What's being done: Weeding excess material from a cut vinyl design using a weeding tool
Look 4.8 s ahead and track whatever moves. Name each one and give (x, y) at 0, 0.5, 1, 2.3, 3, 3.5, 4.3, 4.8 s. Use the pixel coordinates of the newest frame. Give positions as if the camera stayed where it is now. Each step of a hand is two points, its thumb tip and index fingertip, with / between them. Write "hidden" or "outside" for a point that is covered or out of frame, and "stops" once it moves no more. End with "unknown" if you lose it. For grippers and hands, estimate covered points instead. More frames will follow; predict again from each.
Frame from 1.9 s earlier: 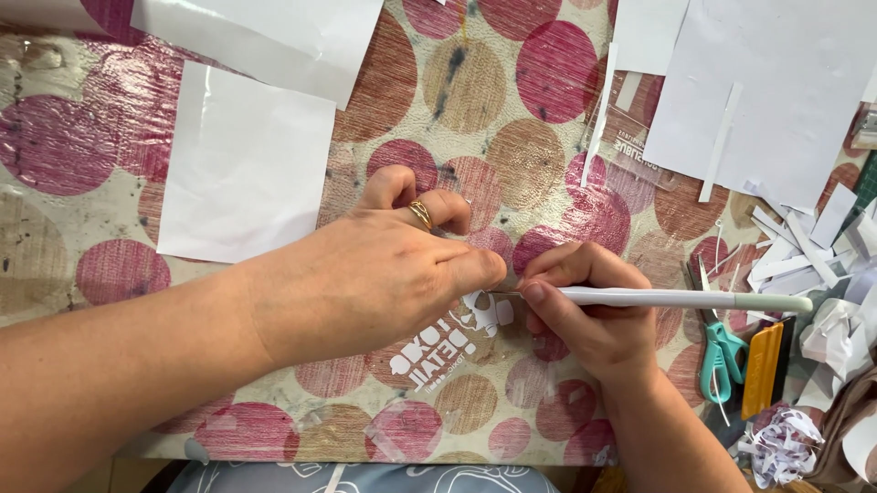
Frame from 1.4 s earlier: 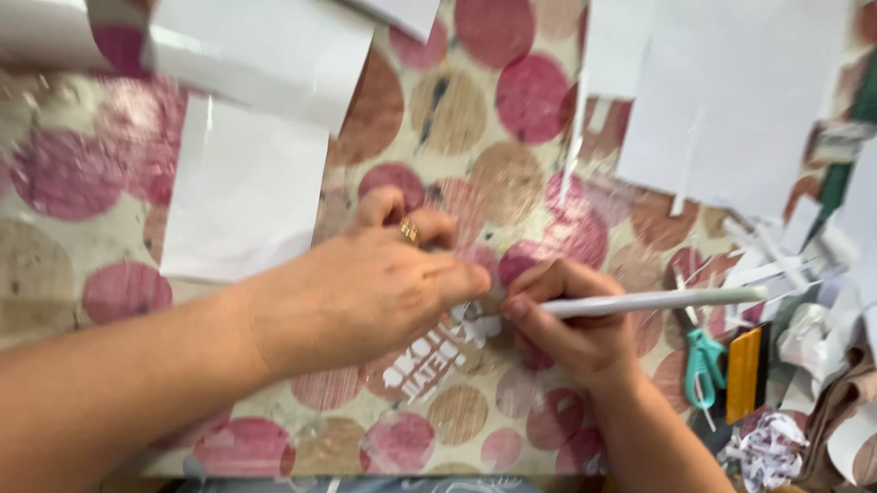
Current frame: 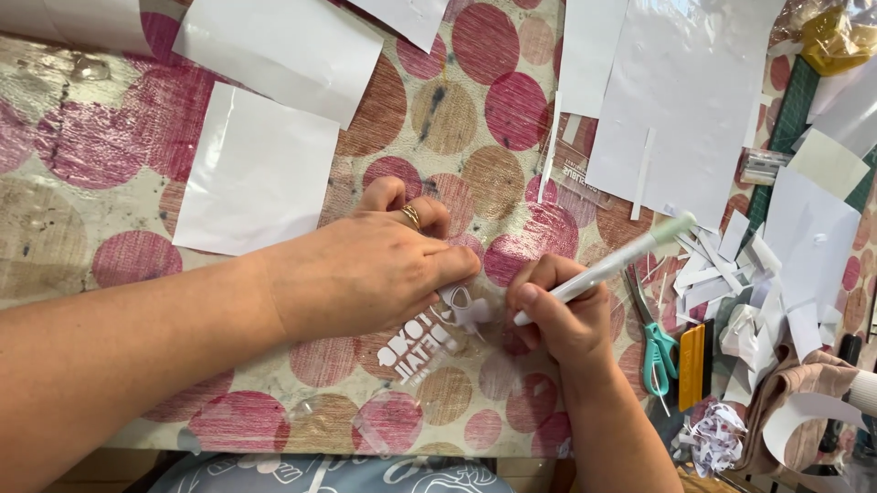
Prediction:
white weeding pen with pale green end: (598, 274) (784, 422) hidden (603, 303) (599, 309) (594, 296) stops
left hand: (453, 280)/(449, 292) (445, 271)/(435, 297) (446, 275)/(439, 301) (423, 261)/(456, 283) (415, 294)/(445, 308) (420, 292)/(445, 307) (422, 284)/(446, 305) (427, 281)/(452, 306)
right hand: (517, 288)/(534, 312) (718, 399)/(715, 421) outside (517, 306)/(528, 310) (511, 311)/(526, 311) stops

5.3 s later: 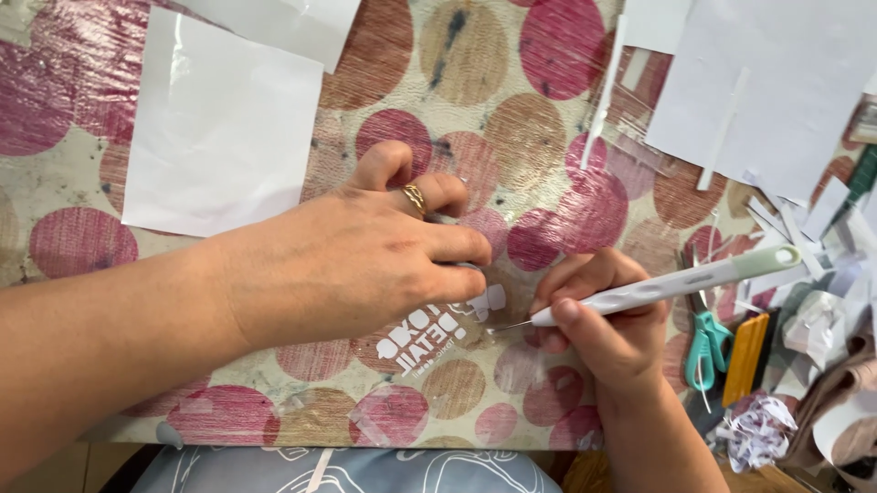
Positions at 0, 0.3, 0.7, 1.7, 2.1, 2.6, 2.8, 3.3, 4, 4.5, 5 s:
white weeding pen with pale green end: (652, 289) outside outside outside (792, 453) (661, 328) (654, 331) (651, 327) stops
left hand: (419, 255)/(460, 290) (417, 278)/(472, 285) (433, 274)/(487, 249) (437, 262)/(492, 236) (458, 286)/(500, 272) (448, 270)/(483, 282) (434, 263)/(485, 274) (440, 261)/(484, 274) (414, 279)/(451, 299) (439, 290)/(459, 298) (434, 289)/(459, 295)
right hand: (557, 303)/(569, 307) outside outside outside (705, 407)/(713, 402) (555, 306)/(575, 315) (546, 307)/(563, 313) stops

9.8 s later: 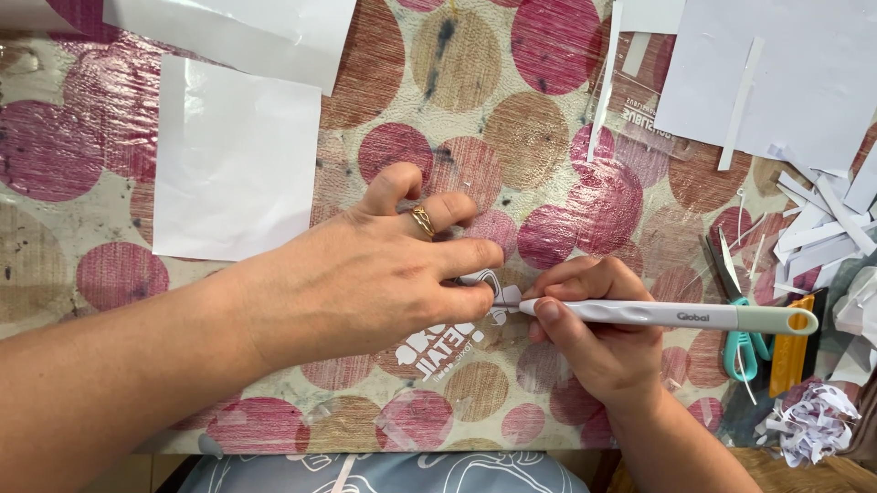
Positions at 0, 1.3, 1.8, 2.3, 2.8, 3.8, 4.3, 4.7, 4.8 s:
white weeding pen with pale green end: (658, 314) (698, 313) (651, 333) (651, 330) (677, 321) outside outside outside outside
left hand: (435, 291)/(461, 303) (416, 288)/(464, 307) (432, 287)/(466, 306) (427, 286)/(464, 307) (428, 285)/(474, 304) (447, 263)/(479, 259) stops
right hand: (544, 304)/(561, 309) (592, 303)/(603, 309) (544, 315)/(563, 318) (542, 318)/(563, 320) (587, 317)/(599, 316) (822, 489)/(811, 490) (806, 486)/(801, 491) outside outside

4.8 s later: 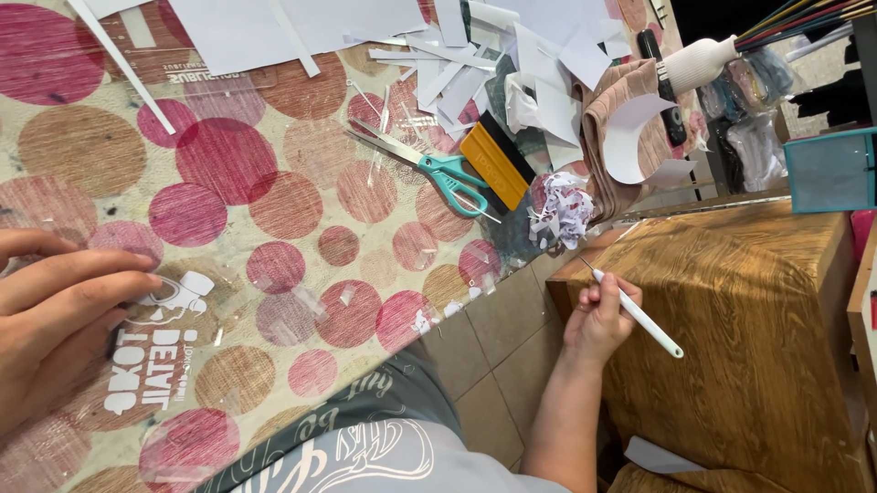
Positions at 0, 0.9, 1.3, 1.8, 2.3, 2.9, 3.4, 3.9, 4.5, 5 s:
white weeding pen with pale green end: (634, 310) (572, 290) (596, 294) (311, 187) (313, 192) (311, 186) (306, 185) (305, 183) stops
left hand: (117, 310)/(154, 280) (123, 317)/(171, 274) (119, 339)/(188, 304) (131, 351)/(205, 304) (123, 355)/(199, 306) (128, 357)/(203, 308) (121, 356)/(195, 304) (132, 351)/(192, 305) stops
right hand: (612, 277)/(614, 284) (545, 262)/(544, 276) (590, 274)/(577, 276) (235, 252)/(249, 245) (239, 255)/(257, 247) (238, 252)/(256, 247) (231, 252)/(253, 249) (231, 251)/(252, 246) (233, 252)/(257, 248) (237, 252)/(263, 248)

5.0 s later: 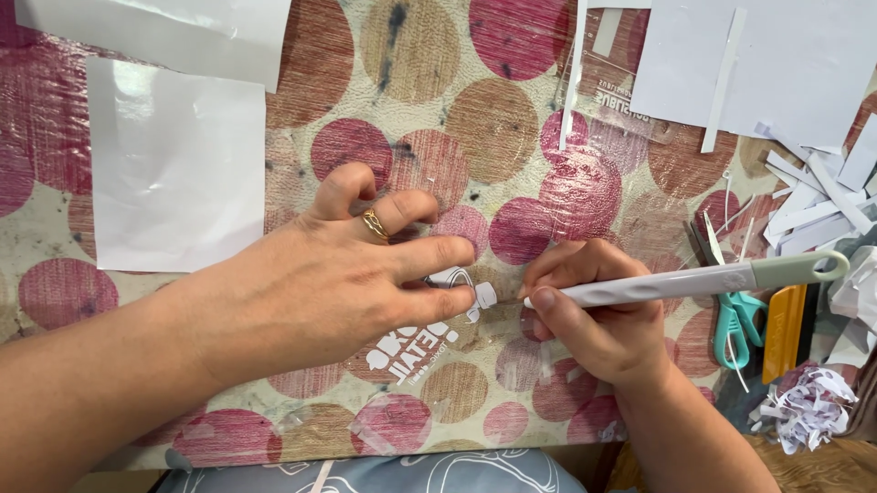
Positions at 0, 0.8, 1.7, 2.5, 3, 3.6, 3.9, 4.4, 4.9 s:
white weeding pen with pale green end: (674, 283) (598, 398) (675, 327) (675, 327) (674, 326) (676, 324) (678, 322) (683, 318) (534, 385)
left hand: (378, 300)/(455, 300) (381, 302)/(456, 306) (366, 295)/(470, 300) (387, 287)/(474, 279) (398, 302)/(471, 282) (395, 301)/(477, 281) (394, 295)/(477, 279) (381, 300)/(479, 287) (379, 294)/(468, 285)
right hand: (537, 294)/(557, 302) (526, 306)/(530, 297) (534, 296)/(568, 306) (534, 297)/(569, 304) (532, 294)/(567, 307) (533, 296)/(568, 307) (533, 297)/(569, 308) (542, 298)/(569, 306) (497, 303)/(491, 276)

